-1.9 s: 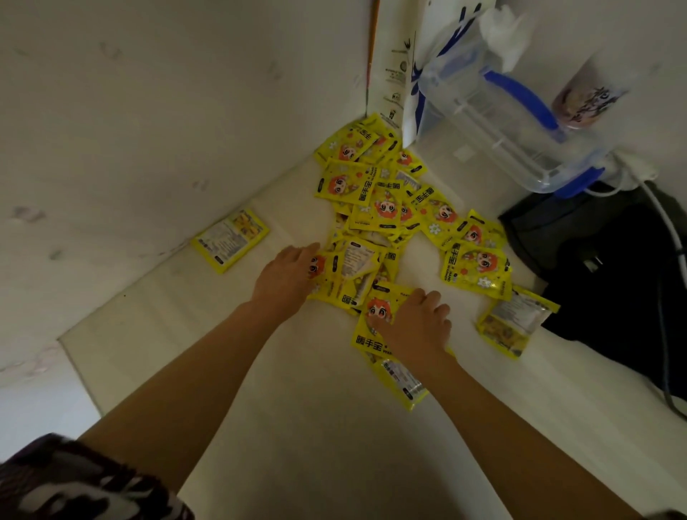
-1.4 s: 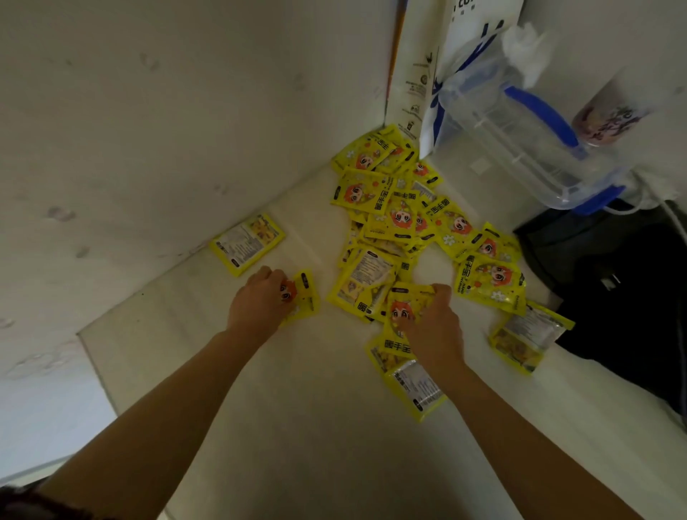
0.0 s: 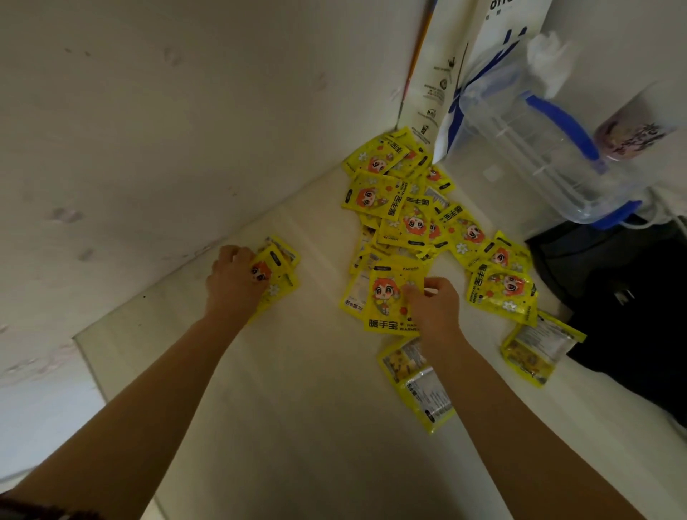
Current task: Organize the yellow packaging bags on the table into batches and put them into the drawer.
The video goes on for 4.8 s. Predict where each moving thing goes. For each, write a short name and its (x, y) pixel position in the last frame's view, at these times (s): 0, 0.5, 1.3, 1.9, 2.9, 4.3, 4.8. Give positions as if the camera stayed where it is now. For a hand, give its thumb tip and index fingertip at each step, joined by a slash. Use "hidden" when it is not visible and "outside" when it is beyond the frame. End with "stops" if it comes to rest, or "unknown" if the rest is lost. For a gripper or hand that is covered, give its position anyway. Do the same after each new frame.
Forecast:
bunch of yellow hand-warmer packets: (270, 274) (277, 290) (314, 301) (347, 390) outside outside outside
bunch of yellow hand-warmer packets: (393, 297) (410, 319) (394, 294) (434, 386) outside outside outside
left hand: (262, 282)/(251, 265) (272, 288)/(259, 277) (316, 294)/(299, 287) (352, 384)/(335, 375) outside outside outside
right hand: (408, 281)/(417, 280) (419, 308)/(413, 310) (413, 280)/(411, 283) (460, 372)/(451, 374) outside outside outside

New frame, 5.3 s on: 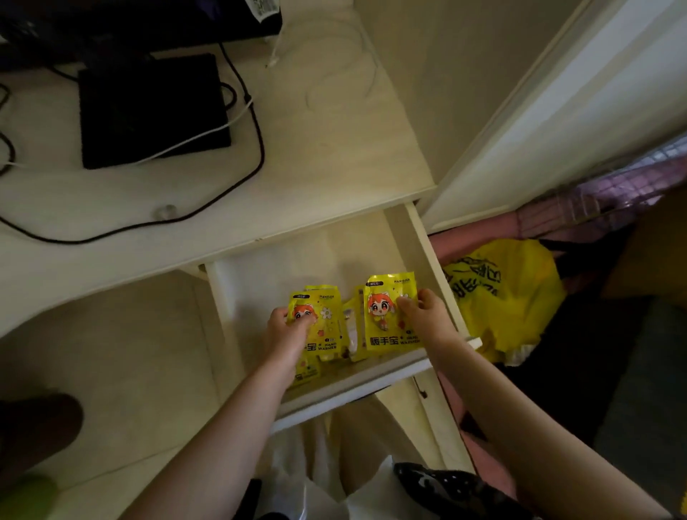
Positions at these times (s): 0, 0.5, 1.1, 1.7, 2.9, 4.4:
bunch of yellow hand-warmer packets: (317, 321) (329, 288) (337, 281) (337, 281) (337, 281) hidden
bunch of yellow hand-warmer packets: (390, 312) (371, 278) (378, 267) (378, 267) (378, 267) hidden
left hand: (314, 312)/(298, 310) (329, 284)/(315, 284) (319, 296)/(315, 291) (285, 359)/(283, 346) outside outside
right hand: (403, 295)/(400, 296) (379, 263)/(377, 269) (396, 284)/(396, 289) (362, 325)/(358, 305) outside outside

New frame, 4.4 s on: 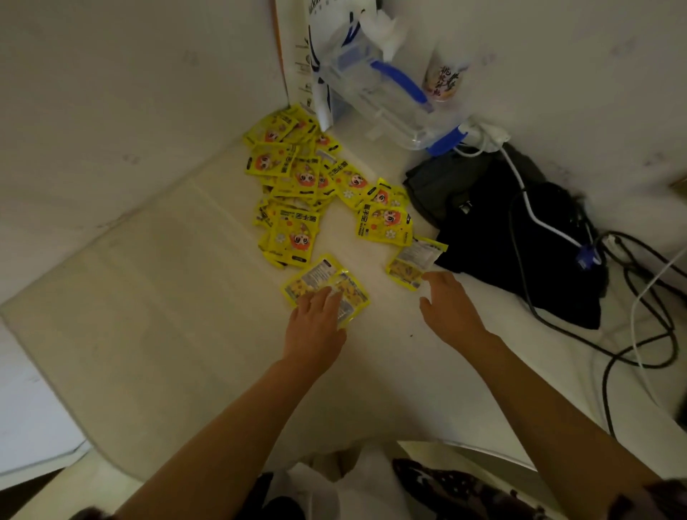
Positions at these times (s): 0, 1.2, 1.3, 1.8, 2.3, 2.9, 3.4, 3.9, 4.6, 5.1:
bunch of yellow hand-warmer packets: (326, 291) (323, 279) (329, 278) (330, 286) (324, 300) (296, 255) (296, 240) (299, 242) (313, 291) (319, 346)
bunch of yellow hand-warmer packets: (384, 223) (383, 235) (381, 234) (378, 239) (380, 249) (393, 231) (395, 213) (390, 211) (385, 273) (392, 345)
left hand: (343, 329)/(336, 289) (324, 292)/(321, 275) (320, 285)/(314, 267) (329, 287)/(319, 267) (324, 303)/(312, 275) (306, 257)/(293, 245) (298, 237)/(279, 227) (299, 237)/(282, 232) (326, 275)/(308, 276) (330, 336)/(315, 333)
right hand: (425, 297)/(426, 275) (395, 261)/(393, 248) (387, 244)/(389, 226) (381, 228)/(390, 211) (371, 252)/(398, 228) (379, 227)/(394, 222) (381, 203)/(392, 206) (375, 198)/(389, 201) (383, 265)/(382, 254) (385, 339)/(395, 328)

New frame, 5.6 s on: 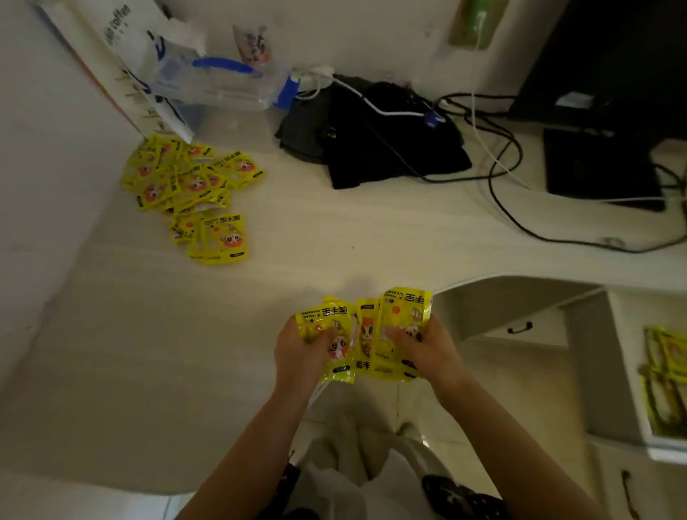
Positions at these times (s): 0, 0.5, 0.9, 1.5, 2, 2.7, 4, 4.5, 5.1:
bunch of yellow hand-warmer packets: (327, 339) (472, 428) outside outside outside (648, 355) (626, 341) stops
bunch of yellow hand-warmer packets: (395, 333) (557, 465) outside outside outside (686, 351) (662, 333) stops
left hand: (335, 329)/(323, 321) (488, 418)/(472, 406) outside outside outside (670, 348)/(647, 350) outside (661, 449)/(638, 432) (471, 476)/(453, 455)
right hand: (387, 329)/(387, 315) (562, 464)/(571, 452) outside outside outside outside outside outside/(658, 404) (518, 423)/(495, 405)

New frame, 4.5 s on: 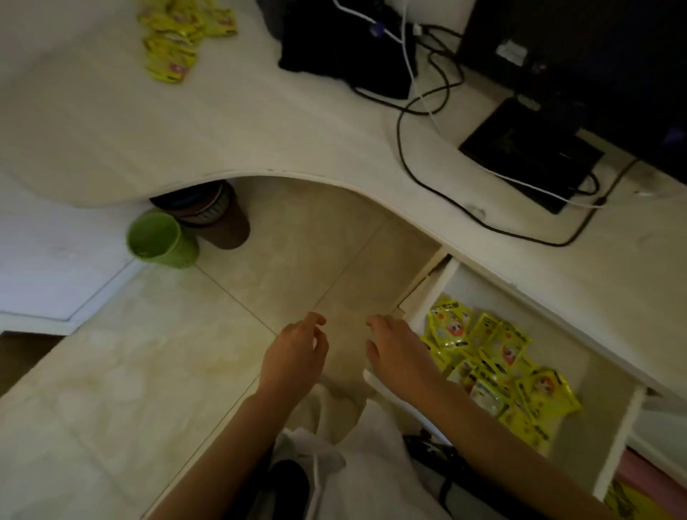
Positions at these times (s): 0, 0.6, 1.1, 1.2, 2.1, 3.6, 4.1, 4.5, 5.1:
bunch of yellow hand-warmer packets: (170, 62) (170, 62) (170, 62) (170, 62) (170, 62) (160, 52) (164, 63) (149, 62) (119, 10)
bunch of yellow hand-warmer packets: (219, 21) (219, 21) (219, 21) (219, 21) (219, 21) (188, 3) (187, 21) (174, 6) (202, 12)
left hand: (322, 328)/(324, 315) (173, 254)/(181, 245) (160, 152)/(164, 145) (159, 142)/(162, 137) (152, 73)/(150, 62) (151, 54)/(145, 47) (155, 64)/(148, 54) (143, 62)/(133, 56) (120, 13)/(114, 11)
right hand: (367, 336)/(366, 316) (230, 245)/(235, 236) (212, 132)/(209, 125) (206, 113)/(206, 107) (191, 33)/(196, 28) outside (175, 14)/(208, 3) (167, 3)/outside (195, 7)/(197, 7)

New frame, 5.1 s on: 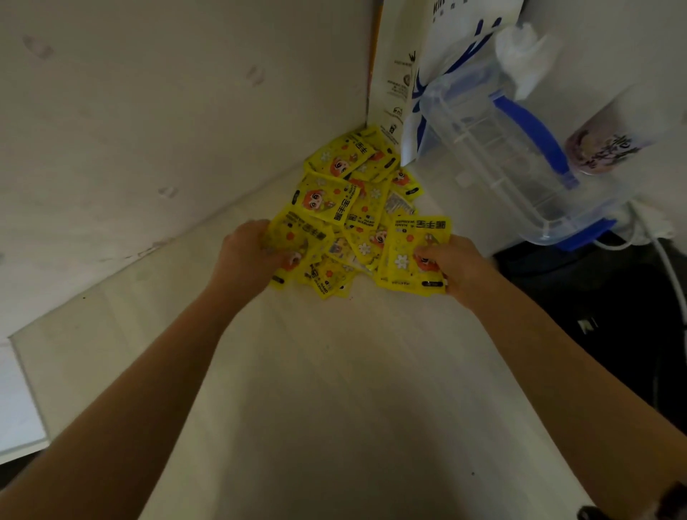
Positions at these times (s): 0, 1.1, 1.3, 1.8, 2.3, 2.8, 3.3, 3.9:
bunch of yellow hand-warmer packets: (295, 246) (298, 223) (277, 266) (291, 396) (293, 479) outside outside outside
bunch of yellow hand-warmer packets: (415, 254) (401, 259) (411, 288) (418, 385) (406, 494) outside outside outside
left hand: (297, 257)/(286, 240) (293, 224)/(285, 215) (283, 267)/(274, 256) (296, 401)/(296, 388) (288, 493)/(294, 478) outside outside outside
right hand: (413, 255)/(410, 242) (407, 261)/(407, 263) (419, 290)/(414, 285) (425, 390)/(420, 378) (416, 508)/(412, 489) outside outside outside

